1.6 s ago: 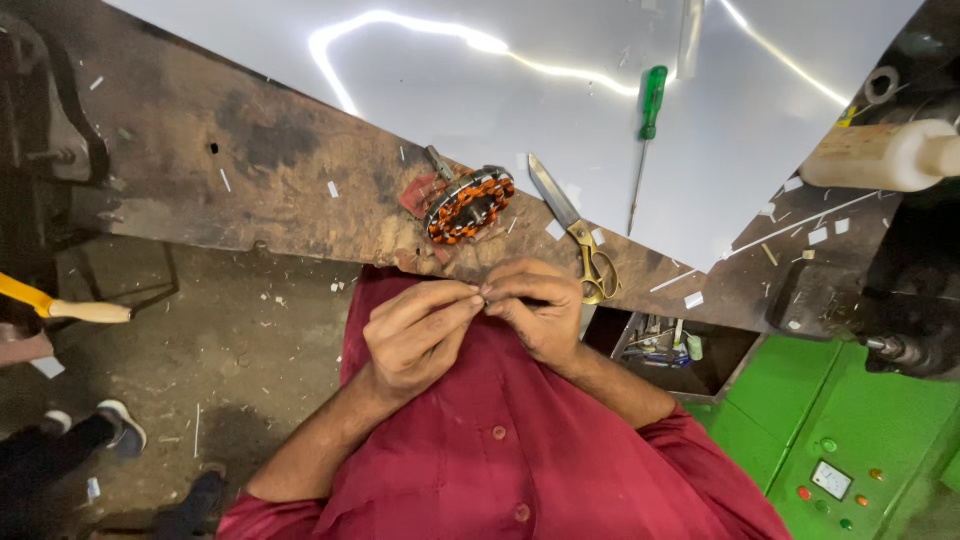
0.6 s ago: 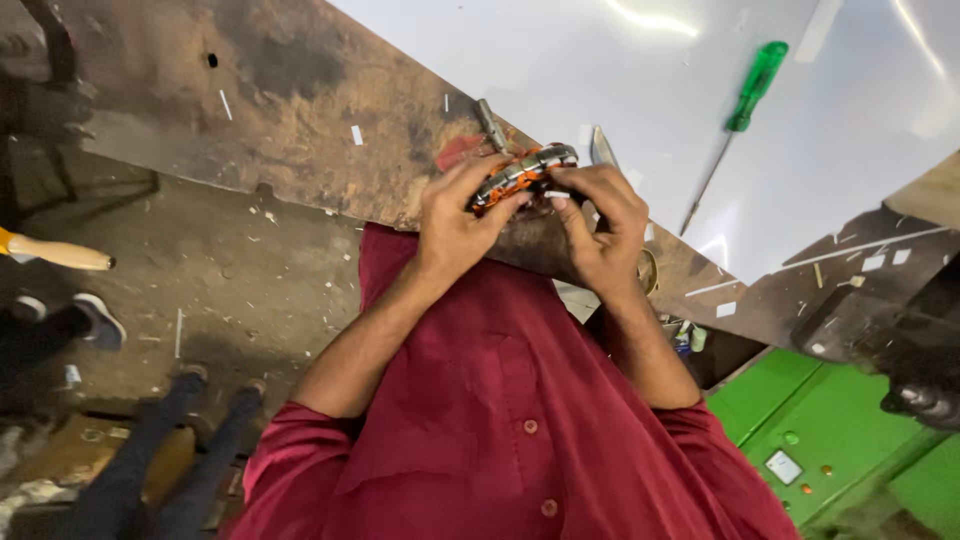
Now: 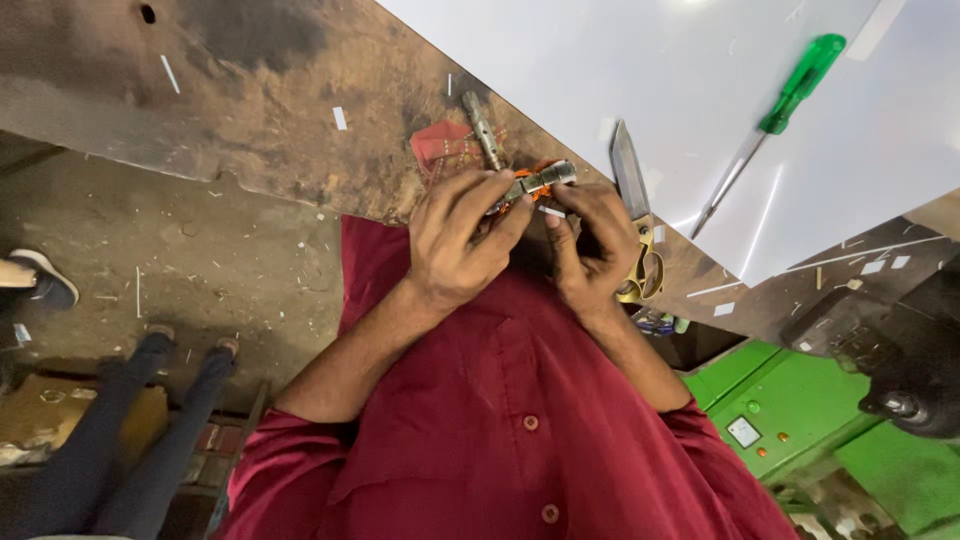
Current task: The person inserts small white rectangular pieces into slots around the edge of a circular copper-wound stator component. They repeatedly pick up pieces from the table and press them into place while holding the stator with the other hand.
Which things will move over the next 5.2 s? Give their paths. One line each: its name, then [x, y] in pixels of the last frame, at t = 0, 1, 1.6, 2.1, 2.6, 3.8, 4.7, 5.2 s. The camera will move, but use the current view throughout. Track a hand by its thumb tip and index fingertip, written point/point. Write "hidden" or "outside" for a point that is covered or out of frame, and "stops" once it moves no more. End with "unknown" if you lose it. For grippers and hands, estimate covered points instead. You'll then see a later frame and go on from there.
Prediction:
copper-wound stator with metal shaft: [525, 186] [520, 182] [481, 191] [479, 193] [474, 187] [489, 189] [482, 179] [485, 175]
small white insulation piece: [552, 212] hidden [515, 231] [510, 223] [523, 231] [521, 229] [525, 205] [526, 205]
left hand: [511, 208]/[524, 197] [510, 200]/[519, 185] [477, 207]/[460, 204] [481, 207]/[481, 201] [476, 208]/[483, 204] [471, 203]/[488, 206] [493, 206]/[490, 210] [488, 196]/[487, 208]
right hand: [549, 212]/[560, 189] [614, 205]/[611, 181] [514, 230]/[534, 203] [508, 227]/[523, 202] [532, 225]/[530, 215] [523, 231]/[529, 223] [514, 224]/[533, 208] [511, 240]/[522, 208]

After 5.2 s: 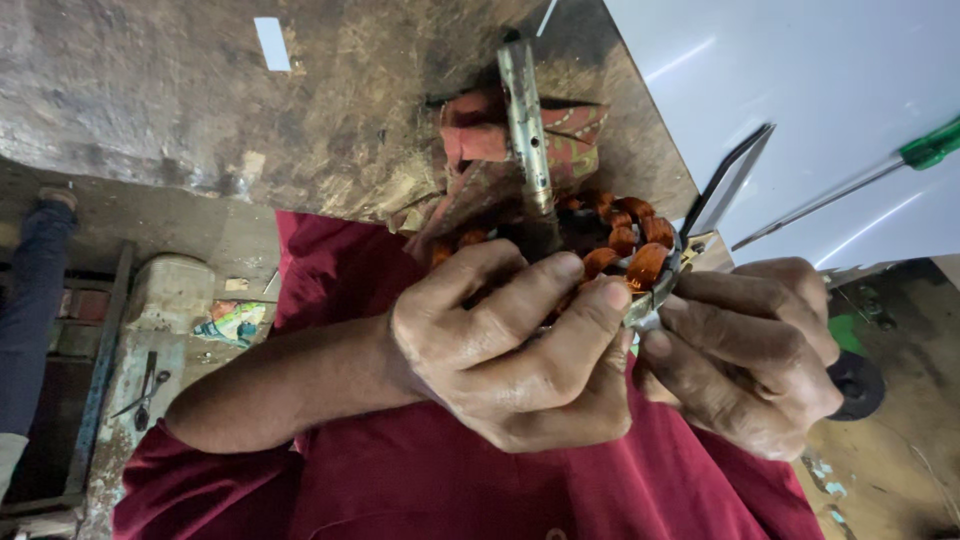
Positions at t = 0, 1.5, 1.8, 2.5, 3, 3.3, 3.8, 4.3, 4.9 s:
copper-wound stator with metal shaft: [585, 258] [604, 273] [680, 356] [630, 379] outside [758, 526] [759, 528] [643, 404] [620, 331]
small white insulation piece: hidden hidden hidden hidden hidden hidden hidden [783, 397] [640, 359]
left hand: [605, 334]/[592, 341] [640, 321]/[625, 319] [642, 344]/[685, 375] [570, 420]/[552, 406] outside outside outside [633, 400]/[673, 392] [603, 344]/[620, 377]
right hand: [604, 368]/[644, 340] [647, 303]/[739, 240] [762, 318]/[804, 262] [750, 308]/[769, 294] [807, 308]/[836, 300] [865, 304]/[878, 300] [882, 305]/[901, 300] [820, 404]/[795, 376] [642, 342]/[682, 335]

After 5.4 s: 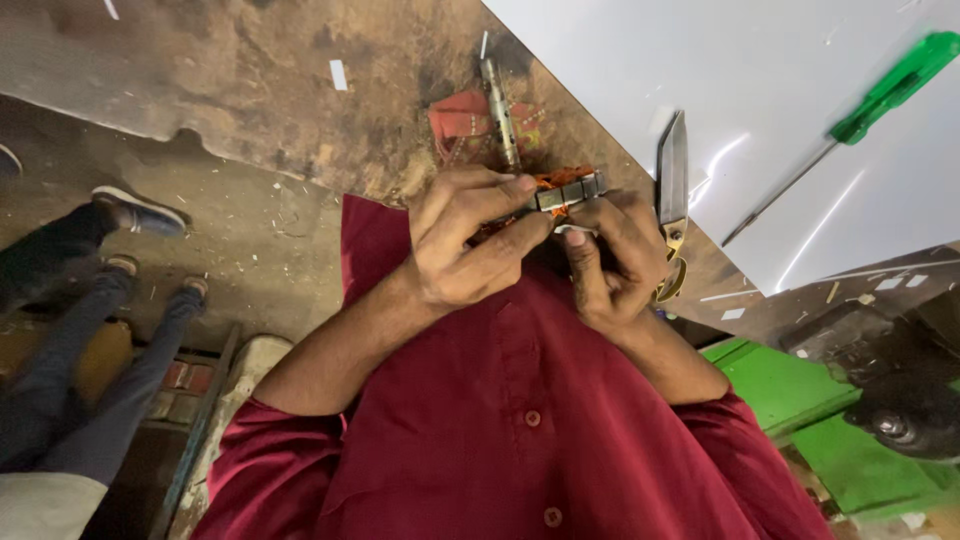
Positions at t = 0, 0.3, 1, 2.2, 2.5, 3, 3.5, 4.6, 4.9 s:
copper-wound stator with metal shaft: [543, 198] [541, 196] [545, 192] [535, 186] [540, 183] [542, 182] [539, 179] [546, 183] [547, 184]
small white insulation piece: [573, 228] [571, 228] [593, 215] [578, 205] [583, 206] [582, 207] [573, 200] hidden hidden
left hand: [538, 217]/[541, 212] [537, 218]/[542, 214] [542, 215]/[548, 213] [547, 216]/[563, 209] [549, 207]/[563, 210] [551, 209]/[562, 212] [552, 208]/[543, 229] [547, 212]/[548, 158] [563, 218]/[559, 170]
right hand: [571, 223]/[577, 208] [585, 227]/[578, 202] [603, 220]/[614, 219] [563, 235]/[591, 211] [569, 218]/[598, 212] [568, 234]/[584, 217] [570, 215]/[596, 192] [562, 236]/[607, 231] [551, 223]/[593, 230]

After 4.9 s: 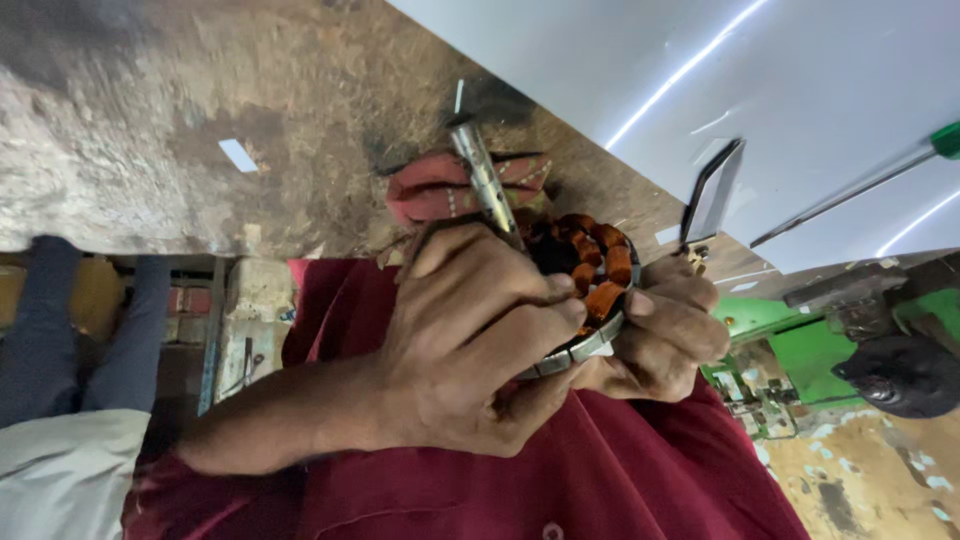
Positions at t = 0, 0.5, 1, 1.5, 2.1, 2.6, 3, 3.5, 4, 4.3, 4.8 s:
copper-wound stator with metal shaft: [558, 293] [561, 291] [560, 288] [543, 290] [525, 242] [570, 318] stops
left hand: [579, 363]/[577, 321] [580, 371]/[585, 307] [581, 356]/[582, 323] [596, 372]/[603, 312] [640, 441]/[672, 411] outside outside outside outside outside outside
right hand: [562, 330]/[612, 328] [603, 358]/[635, 330] [606, 354]/[647, 312] [619, 345]/[640, 325] outside outside outside outside outside outside outside

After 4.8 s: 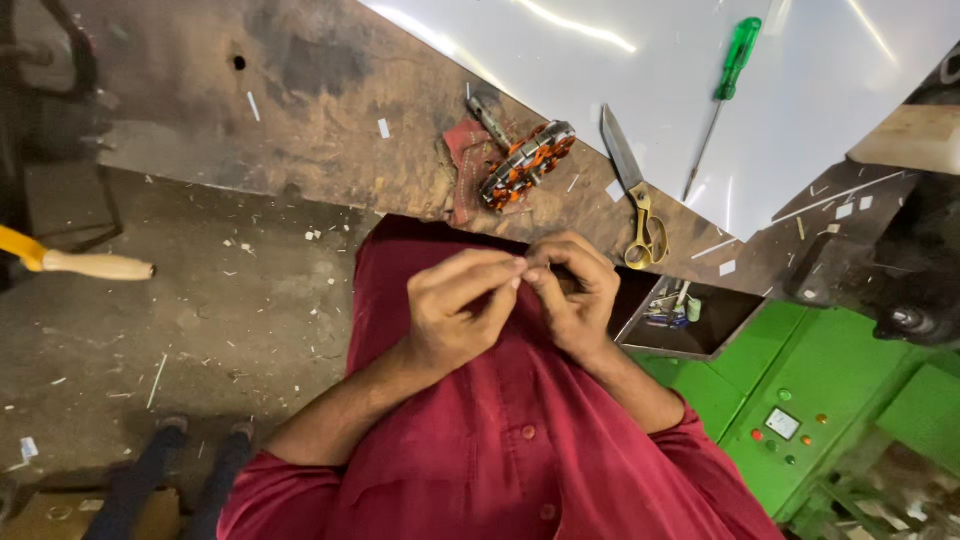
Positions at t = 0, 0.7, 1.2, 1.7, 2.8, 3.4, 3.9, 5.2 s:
small white insulation piece: [523, 267] [552, 176] [550, 191] [556, 190] [562, 170] [558, 168] [554, 170] hidden
left hand: [510, 273]/[518, 262] [532, 168]/[524, 123] [522, 170]/[526, 165] [524, 163]/[531, 162] [523, 161]/[537, 159] [523, 158]/[535, 155] stops
right hand: [533, 266]/[537, 262] [549, 175]/[557, 155] [543, 191]/[551, 178] [564, 193]/[563, 188] [557, 179]/[578, 177] [557, 174]/[574, 170] [533, 189]/[557, 170] [539, 186]/[553, 168]

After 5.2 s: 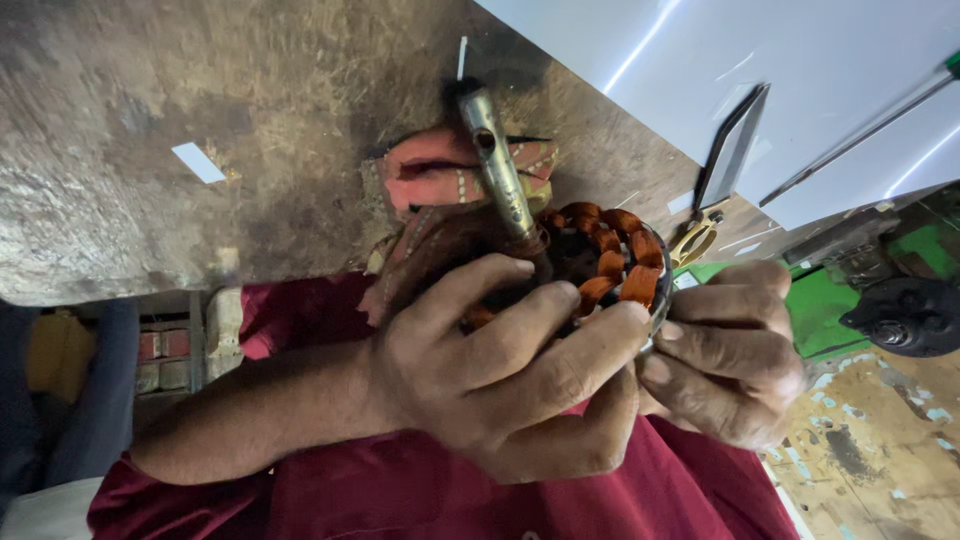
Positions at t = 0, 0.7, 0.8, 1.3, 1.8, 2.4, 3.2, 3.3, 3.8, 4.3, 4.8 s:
copper-wound stator with metal shaft: [579, 285] [578, 289] [577, 291] [749, 461] [761, 476] outside [689, 497] [656, 410] [640, 338] [647, 351] [635, 338]
small white insulation piece: hidden hidden hidden hidden hidden [794, 530] [709, 392] [686, 367] [661, 320] [698, 359] [699, 354]
left hand: [604, 371]/[611, 364] [591, 381]/[603, 398] [583, 376]/[594, 397] [685, 411]/[731, 444] [711, 433]/[780, 453] outside [652, 488]/[643, 499] [675, 436]/[692, 429] [617, 359]/[637, 381] [624, 356]/[655, 369] [611, 360]/[660, 370]
right hand: [603, 367]/[647, 369] [636, 366]/[671, 335] [644, 356]/[672, 341] [955, 274]/outside outside [762, 464]/[726, 439] [699, 402]/[720, 394] [687, 370]/[712, 360] [665, 325]/[686, 315] [710, 358]/[720, 346] [708, 392]/[726, 361]

